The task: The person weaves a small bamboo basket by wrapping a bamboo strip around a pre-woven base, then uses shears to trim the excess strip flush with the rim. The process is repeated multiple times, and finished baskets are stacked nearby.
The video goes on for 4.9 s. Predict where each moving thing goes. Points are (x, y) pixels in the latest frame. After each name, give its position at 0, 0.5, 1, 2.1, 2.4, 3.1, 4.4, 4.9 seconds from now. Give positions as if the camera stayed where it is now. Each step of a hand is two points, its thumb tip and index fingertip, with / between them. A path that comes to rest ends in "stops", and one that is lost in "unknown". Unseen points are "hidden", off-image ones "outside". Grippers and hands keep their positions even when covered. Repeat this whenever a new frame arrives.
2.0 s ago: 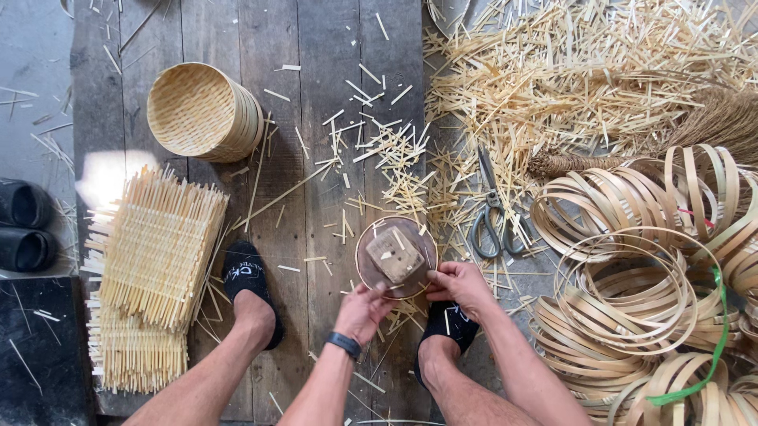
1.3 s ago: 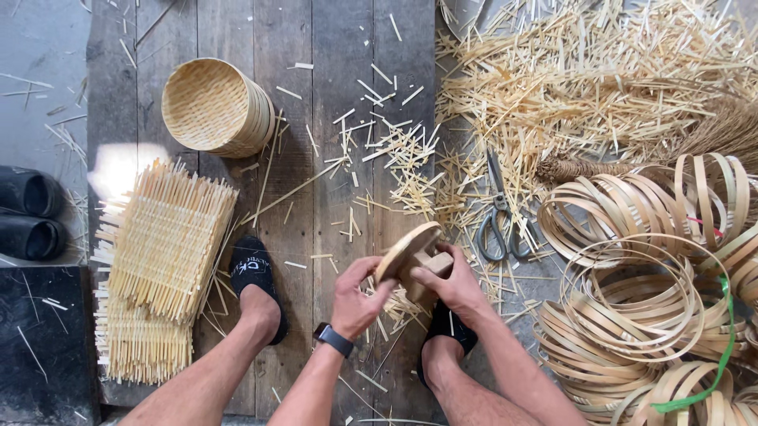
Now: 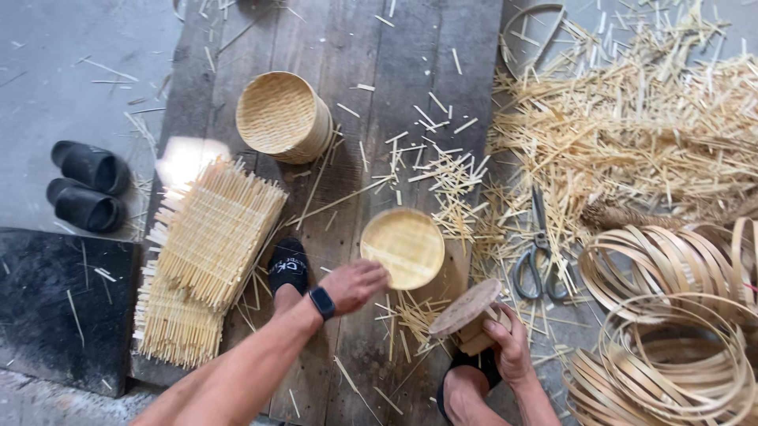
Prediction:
round wooden mold with block handle: (468, 316) (467, 316) (460, 311) (428, 275) (421, 265) (421, 265) hidden hidden
small round bamboo basket: (403, 248) (267, 107) (273, 112) stops
woven bamboo basket base: (221, 231) (221, 231) (221, 231) (214, 236) (212, 235) (314, 136) (436, 259) (435, 253)
left hand: (375, 281)/(389, 277) (276, 150)/(285, 147) (310, 176)/(311, 156) (247, 262)/(221, 252) (239, 261)/(225, 253) (281, 228)/(291, 210) (414, 298)/(446, 256) (414, 293)/(442, 253)
right hand: (494, 325)/(489, 304) (492, 324)/(487, 303) (489, 317)/(480, 289) (441, 345)/(481, 293) (469, 304)/(476, 293) (539, 250)/(503, 245) (476, 263)/(479, 253) (535, 275)/(558, 261)

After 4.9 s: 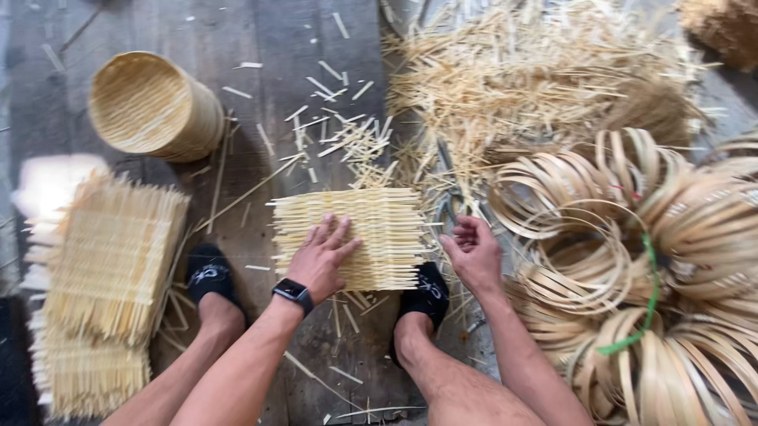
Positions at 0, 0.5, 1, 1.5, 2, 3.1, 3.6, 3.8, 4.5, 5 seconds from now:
woven bamboo basket base: (351, 239) (359, 244) (342, 297) stops
thin bamboo hoop: hidden (597, 266) (617, 274) (463, 392) outside (366, 305) (365, 256) (373, 246) (382, 240) (381, 244)
left hand: (340, 283)/(359, 238) (361, 281)/(373, 227) (414, 294)/(413, 254) (386, 317)/(410, 292) (314, 259)/(319, 342) (316, 242)/(319, 269) (304, 219)/(311, 229) (332, 233)/(330, 230) (339, 232)/(336, 231) (338, 235)/(335, 233)
right hand: (444, 239)/(460, 222) (555, 301)/(561, 297) (598, 316)/(606, 306) (429, 396)/(448, 350) (330, 358)/(343, 349) (416, 240)/(427, 282) (419, 239)/(422, 241) (417, 234)/(423, 231) stops

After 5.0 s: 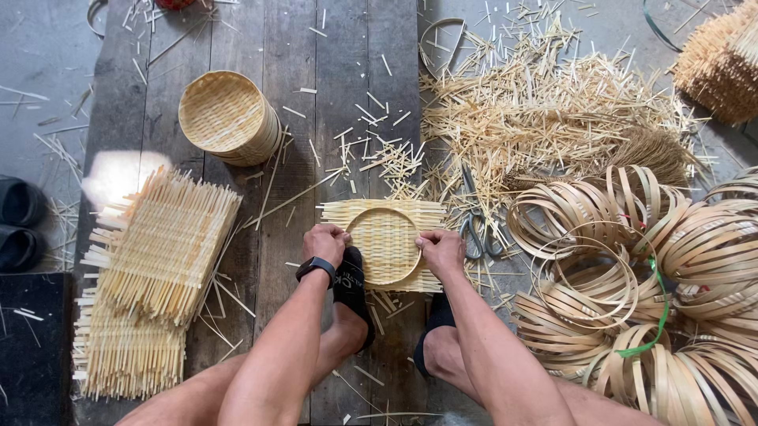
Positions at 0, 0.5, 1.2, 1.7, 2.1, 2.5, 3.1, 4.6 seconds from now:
woven bamboo basket base: (384, 244) (384, 244) (372, 194) (374, 194) (380, 195) (380, 211) (416, 241) (398, 210)
large metal shears: (475, 217) (475, 217) (475, 217) (475, 217) (475, 217) (475, 217) (475, 217) (439, 261)
left hand: (345, 234)/(341, 233) (344, 238)/(341, 236) (375, 203)/(374, 202) (377, 198)/(376, 199) (377, 197)/(374, 204) (374, 197)/(365, 217) (370, 268)/(374, 262) (386, 266)/(378, 217)
right hand: (419, 240)/(423, 235) (418, 240)/(422, 237) (358, 265)/(362, 227) (384, 199)/(381, 195) (385, 197)/(387, 207) (392, 201)/(392, 226) (500, 217)/(506, 227) (433, 274)/(443, 289)

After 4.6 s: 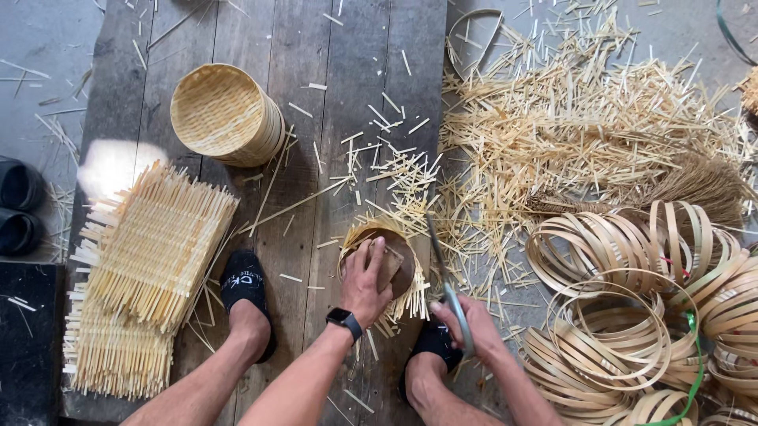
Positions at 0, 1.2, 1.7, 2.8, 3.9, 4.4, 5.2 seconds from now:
round wooden mold with block handle: (381, 263) (389, 272) (391, 268) (382, 271) (381, 266) (385, 274) (390, 278)
woven bamboo basket base: (381, 263) (389, 272) (389, 268) (379, 268) (381, 266) (385, 274) (390, 275)
large metal shears: (448, 288) (439, 262) (439, 257) (437, 265) (442, 263) (436, 258) (490, 238)
left hand: (387, 286)/(379, 236) (381, 291)/(406, 252) (406, 295)/(390, 241) (392, 293)/(377, 246) (394, 295)/(383, 242) (375, 301)/(400, 260) (382, 254)/(363, 235)
right hand: (436, 305)/(448, 321) (457, 276)/(470, 267) (453, 271)/(469, 262) (462, 269)/(467, 268) (454, 268)/(470, 264) (455, 273)/(468, 263) (471, 268)/(497, 254)

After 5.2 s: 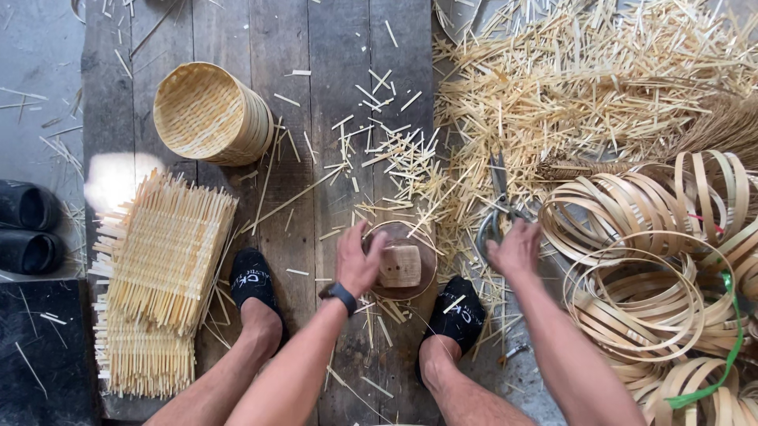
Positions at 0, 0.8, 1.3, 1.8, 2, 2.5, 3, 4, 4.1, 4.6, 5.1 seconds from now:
round wooden mold with block handle: (399, 263) (401, 276) (397, 272) (394, 269) (396, 264) (415, 284) (414, 281) (449, 288) (449, 286) (453, 283) (417, 268)
woven bamboo basket base: (399, 260) (403, 272) (398, 272) (395, 272) (395, 266) (406, 278) (391, 277) (351, 242) (292, 173) (168, 121) (173, 122)
left hand: (388, 239)/(368, 222) (397, 230)/(391, 225) (366, 264)/(361, 261) (376, 294)/(384, 288) (375, 288)/(381, 283) (402, 290)/(390, 268) (378, 248)/(385, 247) (330, 274)/(342, 269) (291, 221)/(301, 210) (214, 161)/(221, 155) (375, 252)/(383, 251)
right hand: (485, 242)/(513, 225) (434, 258)/(436, 257) (430, 273)/(433, 273) (428, 284)/(430, 286) (427, 277)/(431, 279) (411, 294)/(428, 273) (412, 302)/(419, 272) (463, 297)/(448, 276) (463, 294)/(448, 274) (465, 292)/(453, 271) (441, 264)/(416, 250)

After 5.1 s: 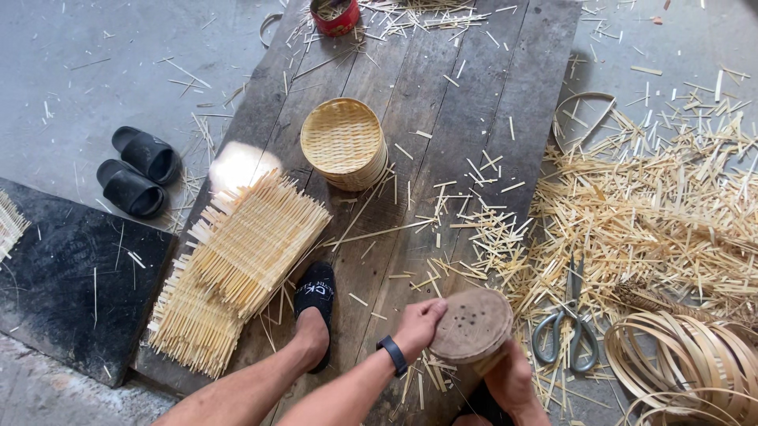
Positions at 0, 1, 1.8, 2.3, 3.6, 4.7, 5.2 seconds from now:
round wooden mold with block handle: (473, 330) (448, 306) hidden hidden hidden hidden hidden
woven bamboo mat: (261, 241) (197, 190) (450, 307) (446, 303) outside stops
thin bamboo hoop: hidden hidden hidden hidden (593, 360) outside (494, 355)
left hand: (447, 298)/(452, 301) (228, 227)/(212, 207) (413, 309)/(397, 270) (410, 290)/(399, 280) outside (480, 309)/(492, 376) (444, 269)/(446, 300)
right hand: (509, 333)/(482, 312) (497, 342)/(485, 340) (484, 325)/(487, 319) (487, 320)/(491, 312) outside/(668, 424) (485, 374)/(494, 360) (601, 329)/(566, 355)

